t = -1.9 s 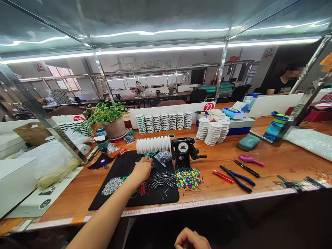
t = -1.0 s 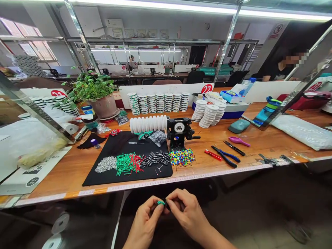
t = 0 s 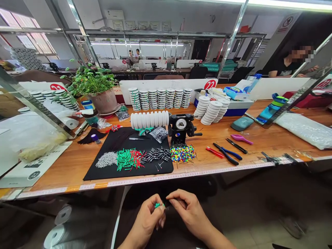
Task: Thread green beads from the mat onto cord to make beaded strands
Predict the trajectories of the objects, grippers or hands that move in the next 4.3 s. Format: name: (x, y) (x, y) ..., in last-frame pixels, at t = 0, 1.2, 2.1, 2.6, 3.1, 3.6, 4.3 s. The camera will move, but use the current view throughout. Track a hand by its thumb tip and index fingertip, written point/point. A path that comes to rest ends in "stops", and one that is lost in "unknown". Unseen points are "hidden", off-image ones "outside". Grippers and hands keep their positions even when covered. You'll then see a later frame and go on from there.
bunch of green tube beads: (158, 205) (160, 207) (133, 199) (151, 203) (159, 199) (159, 200) (156, 208)
thin cord with green beads: (167, 199) (169, 202) (172, 194) (167, 201) (171, 195) (165, 202) (165, 200)
left hand: (165, 203)/(161, 212) (168, 204)/(167, 212) (152, 197)/(147, 206) (165, 202)/(163, 211) (163, 197)/(161, 203) (165, 200)/(161, 210) (166, 212)/(157, 218)
right hand: (170, 198)/(166, 202) (170, 196)/(169, 202) (197, 195)/(194, 194) (177, 209)/(169, 196) (176, 191)/(176, 199) (167, 203)/(167, 210) (171, 200)/(164, 204)

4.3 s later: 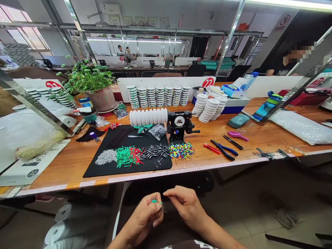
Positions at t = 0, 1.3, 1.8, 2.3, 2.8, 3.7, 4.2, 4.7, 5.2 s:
bunch of green tube beads: (155, 202) (145, 198) (126, 188) (127, 189) (128, 195) (119, 174) (121, 188) (148, 200) (148, 199)
thin cord with green beads: (163, 194) (161, 194) (169, 186) (195, 185) (172, 195) hidden hidden (167, 195) (168, 195)
left hand: (165, 205)/(156, 211) (163, 198)/(160, 206) (141, 188)/(138, 194) (139, 189)/(137, 196) (145, 194)/(141, 202) (124, 170)/(127, 170) (136, 180)/(136, 175) (166, 195)/(167, 193) (166, 195)/(168, 195)
right hand: (169, 194)/(163, 198) (165, 201)/(159, 194) (194, 188)/(195, 189) (198, 188)/(198, 190) (198, 193)/(198, 200) (170, 196)/(174, 204) (167, 196)/(168, 203) (172, 204)/(175, 204) (172, 205)/(175, 205)

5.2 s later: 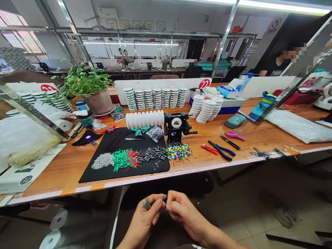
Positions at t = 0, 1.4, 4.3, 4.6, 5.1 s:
bunch of green tube beads: (146, 204) hidden (151, 216) (157, 198) (161, 202)

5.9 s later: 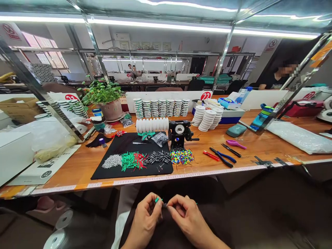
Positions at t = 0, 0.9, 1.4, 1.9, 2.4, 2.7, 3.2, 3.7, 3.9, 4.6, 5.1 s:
bunch of green tube beads: (158, 201) (163, 204) (161, 204) (151, 197) (132, 188) (149, 197) (156, 195) (160, 196) (158, 198) (156, 206) (160, 208)
thin cord with green beads: (166, 205) (168, 202) (171, 201) (166, 194) (194, 186) (163, 194) (175, 184) (165, 196) (163, 202) (163, 203) (163, 207)
left hand: (165, 199)/(161, 209) (172, 202)/(166, 211) (176, 206)/(172, 204) (166, 197)/(164, 203) (147, 188)/(142, 195) (164, 198)/(160, 206) (162, 194)/(160, 204) (164, 197)/(163, 206) (162, 197)/(160, 207) (164, 206)/(158, 216) (168, 209)/(165, 218)
right hand: (168, 205)/(167, 210) (169, 200)/(167, 205) (172, 193)/(173, 200) (171, 200)/(165, 199) (195, 186)/(194, 191) (171, 197)/(163, 192) (177, 186)/(176, 190) (167, 196)/(167, 202) (165, 198)/(166, 205) (165, 198)/(165, 206) (163, 204)/(165, 212)

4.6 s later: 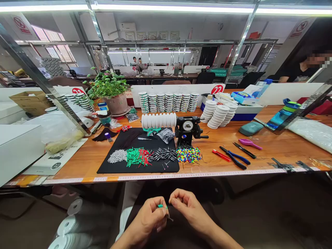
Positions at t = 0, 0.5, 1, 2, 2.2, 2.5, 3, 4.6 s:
bunch of green tube beads: (161, 206) (165, 209) (158, 204) (126, 182) (134, 186) (160, 198) (164, 198) hidden
thin cord with green beads: (169, 203) (169, 207) (169, 203) (201, 199) (198, 195) (173, 199) (181, 188) hidden
left hand: (169, 208)/(163, 216) (174, 210)/(170, 219) (170, 206)/(165, 212) (141, 182)/(136, 188) (151, 190)/(145, 195) (174, 201)/(172, 204) (170, 197)/(166, 206) unknown
right hand: (170, 199)/(171, 205) (169, 205)/(170, 212) (169, 200)/(170, 206) (198, 183)/(194, 198) (192, 190)/(191, 197) (177, 202)/(171, 200) (182, 188)/(181, 192) unknown

